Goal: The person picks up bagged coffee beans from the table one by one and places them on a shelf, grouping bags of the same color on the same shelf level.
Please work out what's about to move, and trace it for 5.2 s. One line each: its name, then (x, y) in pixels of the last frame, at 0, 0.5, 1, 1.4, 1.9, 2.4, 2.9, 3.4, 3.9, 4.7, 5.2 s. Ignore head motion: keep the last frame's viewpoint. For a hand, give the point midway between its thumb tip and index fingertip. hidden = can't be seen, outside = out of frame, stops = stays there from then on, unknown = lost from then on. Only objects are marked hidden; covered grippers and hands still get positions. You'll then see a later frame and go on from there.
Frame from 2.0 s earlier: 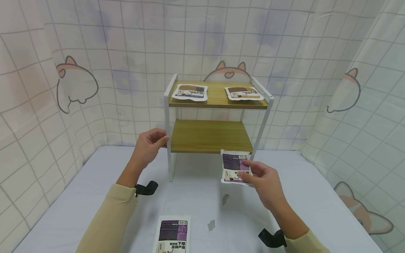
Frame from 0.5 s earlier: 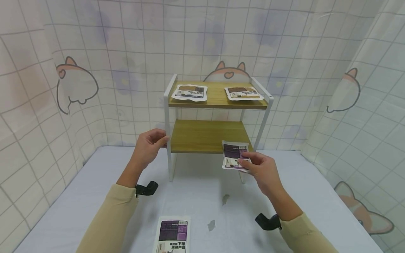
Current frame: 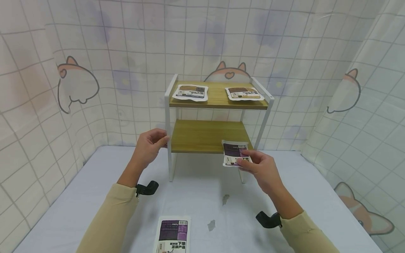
purple and white coffee bag: (236, 154) (235, 153) (236, 153) (236, 153) (236, 151) (236, 150) (236, 150) (236, 149) (236, 147) (236, 145) (236, 143)

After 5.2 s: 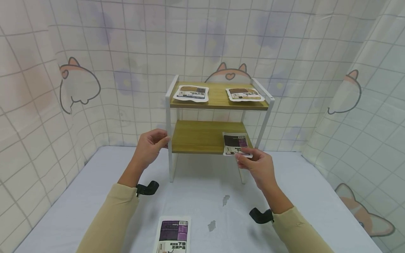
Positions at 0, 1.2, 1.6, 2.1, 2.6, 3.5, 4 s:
right hand: (236, 151) (237, 149) (238, 148) (238, 148) (238, 147) (228, 163) (218, 177)

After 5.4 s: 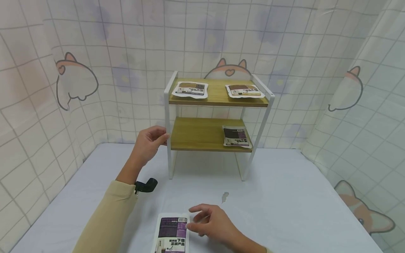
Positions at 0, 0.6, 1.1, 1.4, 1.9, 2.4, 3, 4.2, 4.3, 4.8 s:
right hand: (188, 216) (180, 223) (177, 225) (175, 226) stops

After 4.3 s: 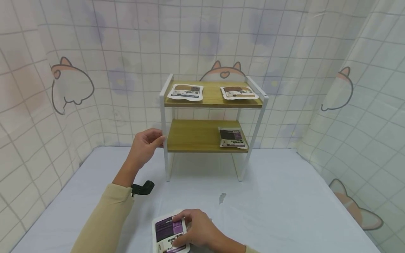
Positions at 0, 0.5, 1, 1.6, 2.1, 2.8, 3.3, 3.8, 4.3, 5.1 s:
purple and white coffee bag: (171, 234) (170, 234) (169, 235) (169, 230) (171, 227) (173, 217) (176, 207) (177, 199) (179, 191) (180, 183)
right hand: (174, 229) (174, 230) (173, 230) (172, 225) (173, 222) (177, 211) (180, 203) (182, 194) (183, 188) (184, 179)

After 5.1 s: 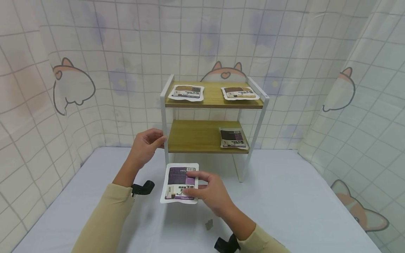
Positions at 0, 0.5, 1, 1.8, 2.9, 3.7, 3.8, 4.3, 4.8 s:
purple and white coffee bag: (181, 183) (182, 175) (184, 167) (184, 159) (185, 155) (186, 154) stops
right hand: (185, 180) (186, 172) (188, 164) (189, 157) stops

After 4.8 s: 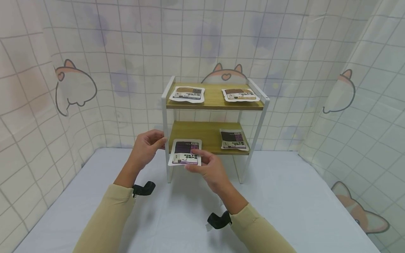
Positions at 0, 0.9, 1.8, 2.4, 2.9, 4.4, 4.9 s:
purple and white coffee bag: (186, 153) (187, 149) (187, 146) (187, 144) (187, 143) (187, 140) (187, 139)
right hand: (188, 157) (190, 155) (190, 152) (189, 151) (189, 150) stops

